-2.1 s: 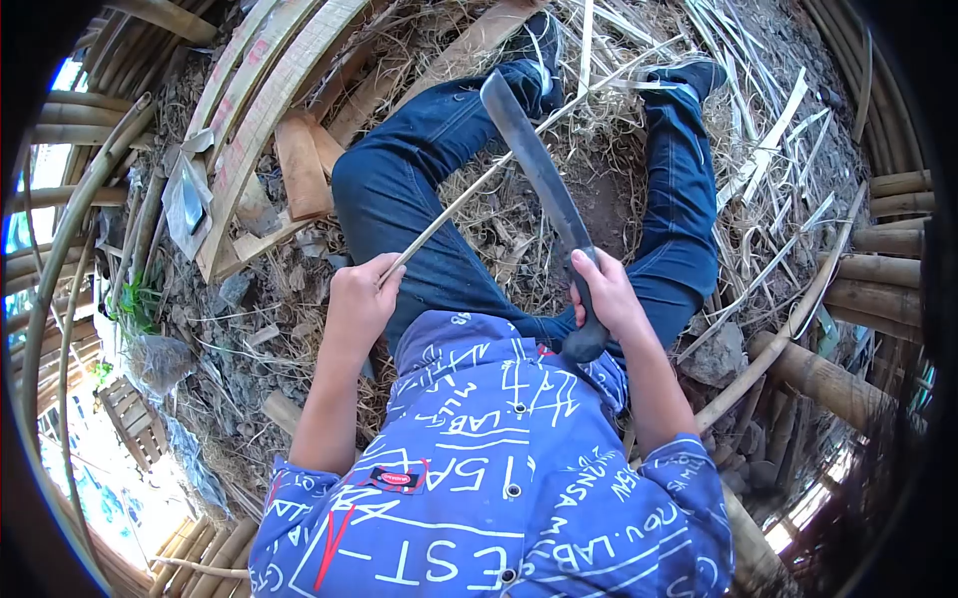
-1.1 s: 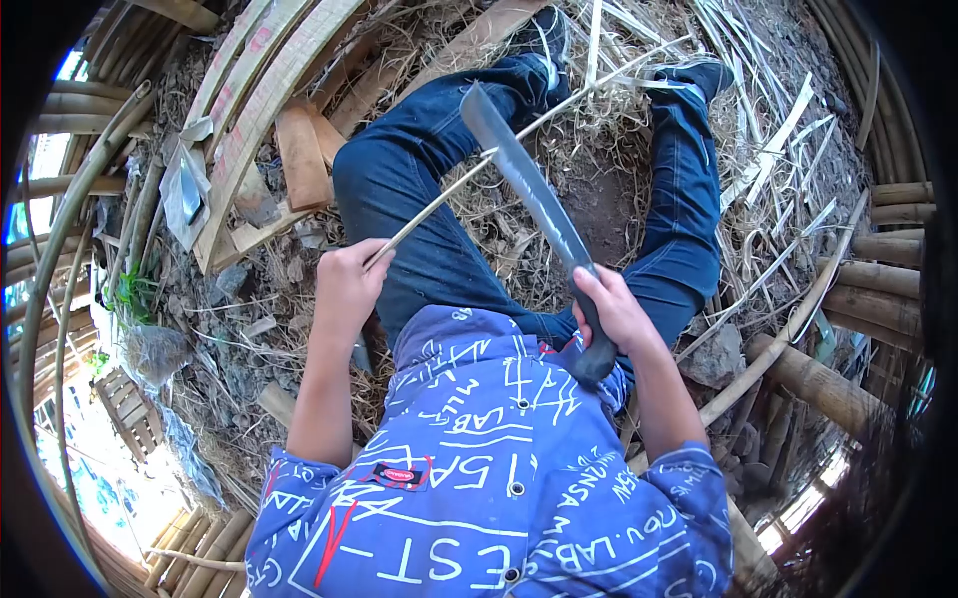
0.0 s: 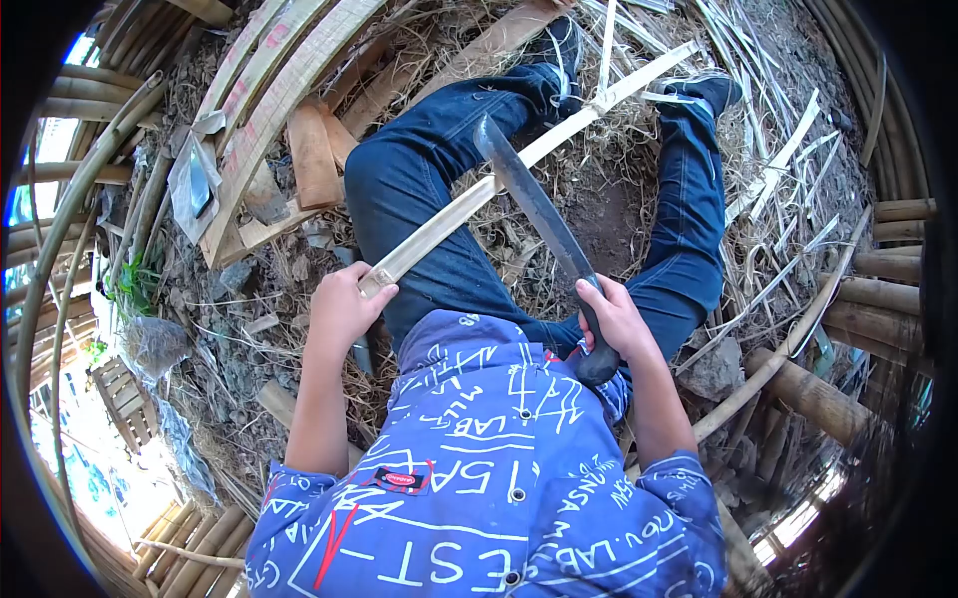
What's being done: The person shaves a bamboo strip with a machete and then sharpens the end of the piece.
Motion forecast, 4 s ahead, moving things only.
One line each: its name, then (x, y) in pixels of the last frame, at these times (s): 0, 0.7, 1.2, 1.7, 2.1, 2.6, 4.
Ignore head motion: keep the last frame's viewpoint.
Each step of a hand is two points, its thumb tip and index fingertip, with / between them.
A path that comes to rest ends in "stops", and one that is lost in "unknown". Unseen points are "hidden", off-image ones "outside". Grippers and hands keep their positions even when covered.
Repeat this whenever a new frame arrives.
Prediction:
machete with black handle: (554, 236) (567, 229) (566, 226) (559, 225) (563, 215) (562, 224) (545, 180)
long thin bamboo strip: (527, 157) (499, 152) (490, 137) (473, 132) (473, 128) (479, 136) (480, 127)
left hand: (387, 283)/(372, 271) (368, 257)/(362, 243) (351, 243)/(343, 226) (333, 238)/(325, 219) (332, 231)/(323, 210) (335, 234)/(326, 214) (339, 227)/(331, 207)
right hand: (578, 276)/(578, 296) (597, 275)/(586, 296) (603, 273)/(584, 293) (592, 276)/(578, 304) (606, 265)/(576, 291) (596, 287)/(579, 297) (585, 228)/(567, 253)

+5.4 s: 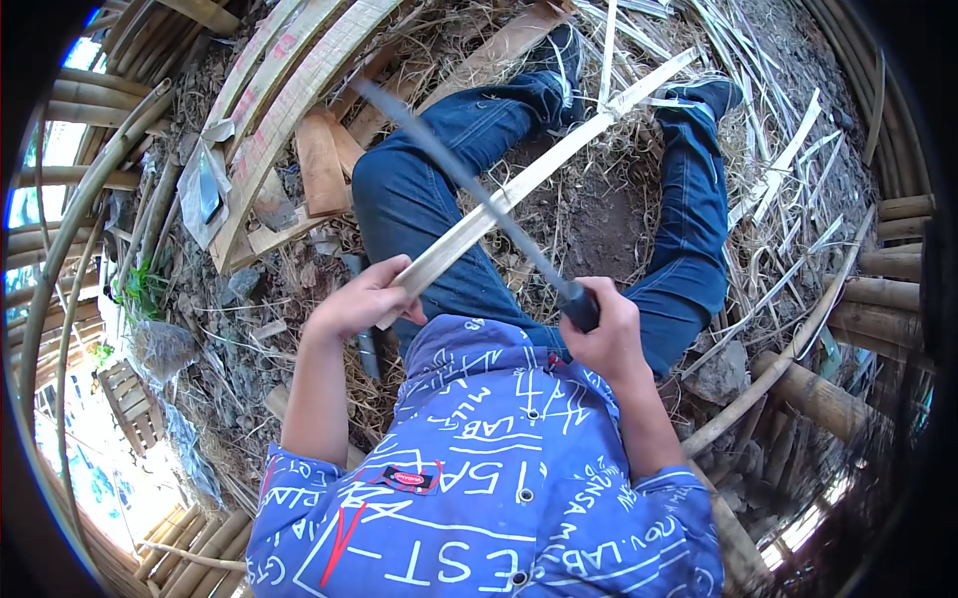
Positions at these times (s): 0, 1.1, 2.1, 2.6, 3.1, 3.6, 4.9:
machete with black handle: (486, 205) (450, 245) (597, 158) (452, 241) (569, 168) (455, 230) (453, 222)
long thin bamboo strip: (539, 170) (575, 188) (574, 197) (581, 193) (598, 200) (581, 199) (581, 198)
left hand: (412, 293)/(426, 279) (490, 310)/(484, 323) (490, 319)/(485, 332) (501, 306)/(491, 309) (511, 319)/(490, 321) (500, 309)/(489, 312) (502, 303)/(486, 304)
right hand: (566, 309)/(579, 281) (535, 308)/(552, 297) (634, 240)/(648, 242) (543, 312)/(559, 303) (618, 245)/(632, 245) (552, 304)/(568, 295) (552, 302)/(564, 294)

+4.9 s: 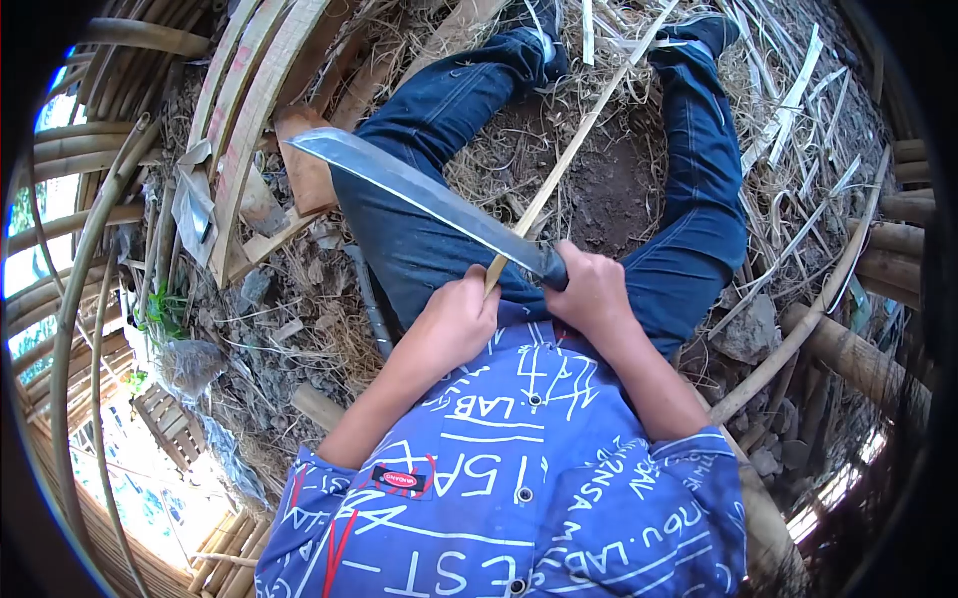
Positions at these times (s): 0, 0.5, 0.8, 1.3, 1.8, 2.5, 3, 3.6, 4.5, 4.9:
machete with black handle: (434, 200) (580, 80) (583, 100) (425, 219) (546, 114) (423, 202) (531, 96) (442, 171) (577, 103) (439, 208)
long thin bamboo strip: (567, 155) (573, 159) (560, 151) (563, 167) (554, 179) (563, 168) (552, 169) (562, 165) (576, 165) (560, 166)
left hand: (494, 280)/(480, 282) (501, 300)/(487, 309) (498, 280)/(492, 293) (512, 329)/(496, 309) (505, 346)/(488, 316) (494, 305)/(488, 296) (499, 317)/(488, 307) (499, 297)/(490, 285) (500, 301)/(482, 303) (480, 289)/(467, 285)
right hand: (552, 272)/(564, 262) (633, 165)/(644, 159) (624, 204)/(628, 199) (549, 282)/(559, 267) (621, 188)/(631, 175) (545, 281)/(554, 264) (611, 180)/(621, 172) (542, 282)/(549, 268) (632, 187)/(641, 181) (546, 301)/(555, 290)

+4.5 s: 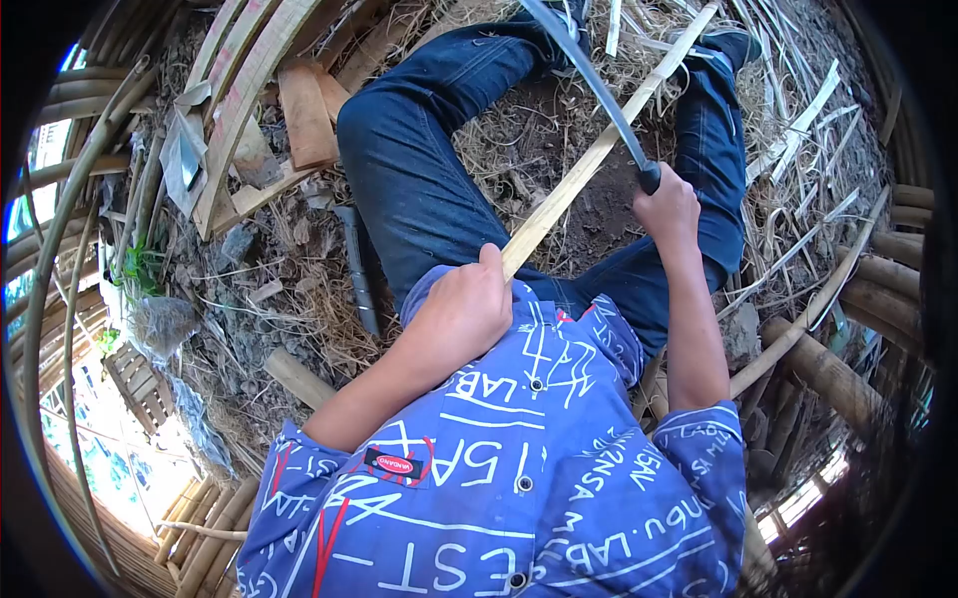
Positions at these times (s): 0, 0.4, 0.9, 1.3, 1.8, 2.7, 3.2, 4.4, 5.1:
machete with black handle: (600, 90) (452, 171) (545, 113) (638, 66) (441, 162) (561, 80) (562, 105) (584, 73) (542, 107)
long thin bamboo strip: (600, 148) (585, 146) (590, 145) (599, 141) (582, 152) (571, 157) (586, 144) stops
left hand: (507, 275)/(487, 275) (488, 260)/(474, 254) (490, 265)/(472, 262) (495, 271)/(476, 271) (520, 272)/(510, 276) (506, 316)/(493, 285) (506, 276)/(486, 268) (499, 292)/(487, 280) (514, 296)/(500, 279)
right hand: (644, 179)/(653, 175) (552, 280)/(562, 270) (608, 207)/(620, 199) (659, 156)/(668, 152) (548, 269)/(557, 251) (628, 167)/(639, 158) (606, 225)/(610, 215) (636, 166)/(648, 160) (601, 230)/(603, 219)

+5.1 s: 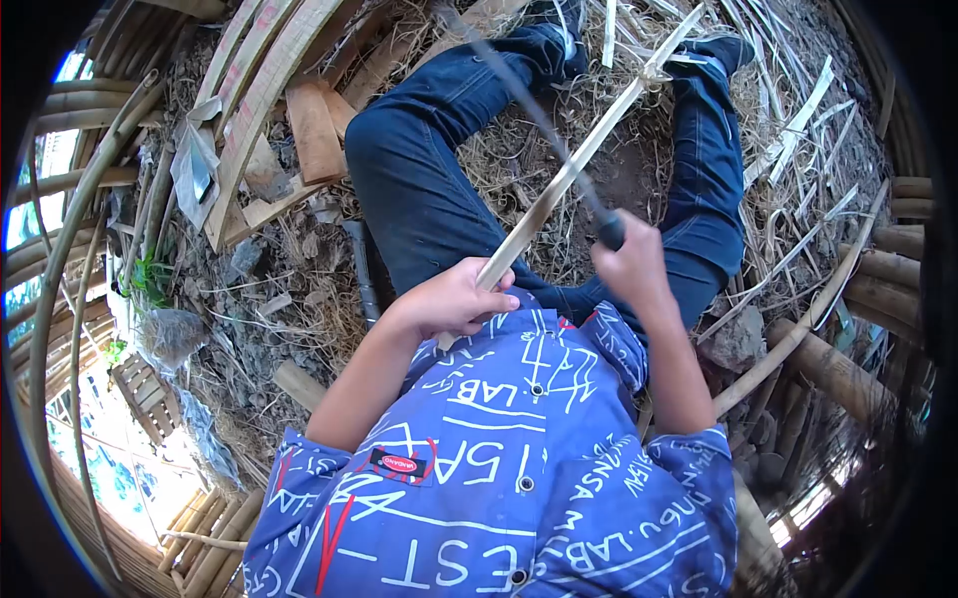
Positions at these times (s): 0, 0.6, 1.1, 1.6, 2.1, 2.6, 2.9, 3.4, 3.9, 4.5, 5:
machete with black handle: (540, 120) (533, 137) (648, 145) (453, 189) (568, 104) (621, 86) (478, 161) (568, 118) (620, 82) (451, 171) (528, 103)
left hand: (518, 302)/(504, 286) (515, 334)/(504, 301) (506, 292)/(488, 279) (497, 278)/(479, 274) (502, 276)/(482, 279) (495, 276)/(475, 277) (492, 276)/(473, 270) (495, 284)/(478, 280) (503, 289)/(482, 285) (503, 274)/(490, 277) (499, 267)/(485, 278)
right hand: (601, 237)/(603, 226) (614, 223)/(626, 209) (651, 198)/(653, 197) (560, 281)/(571, 271) (612, 191)/(624, 188) (647, 179)/(653, 177) (556, 282)/(564, 270) (625, 210)/(636, 204) (653, 171)/(661, 163) (562, 263)/(574, 255) (608, 193)/(619, 183)

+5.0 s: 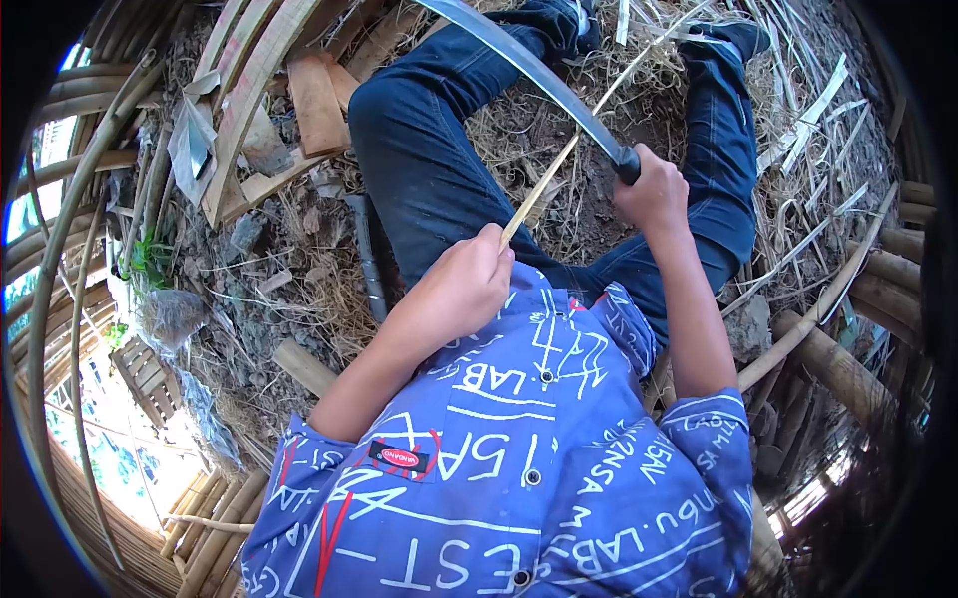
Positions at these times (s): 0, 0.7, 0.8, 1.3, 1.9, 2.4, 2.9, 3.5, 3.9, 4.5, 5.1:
machete with black handle: (540, 75) (632, 75) (634, 70) (612, 76) (455, 164) (628, 79) (490, 112) (561, 73) (611, 76) (472, 136) (602, 80)
long thin bamboo strip: (582, 130) (592, 133) (593, 129) (584, 117) (584, 120) (606, 140) (584, 132) (580, 131) (581, 124) (582, 130) (584, 148)
left hand: (509, 243)/(493, 253) (509, 245)/(494, 259) (507, 244)/(494, 260) (495, 233)/(484, 251) (489, 231)/(475, 231) (501, 258)/(480, 254) (506, 237)/(490, 245) (507, 238)/(497, 257) (497, 234)/(494, 249) (504, 238)/(495, 237) (519, 283)/(516, 266)
right hand: (622, 170)/(634, 161) (658, 155)/(667, 153) (666, 153)/(674, 148) (630, 191)/(635, 194) (581, 242)/(593, 227) (674, 169)/(682, 162) (582, 231)/(588, 217) (635, 164)/(645, 157) (635, 152)/(637, 146) (575, 242)/(581, 228) (655, 163)/(664, 157)

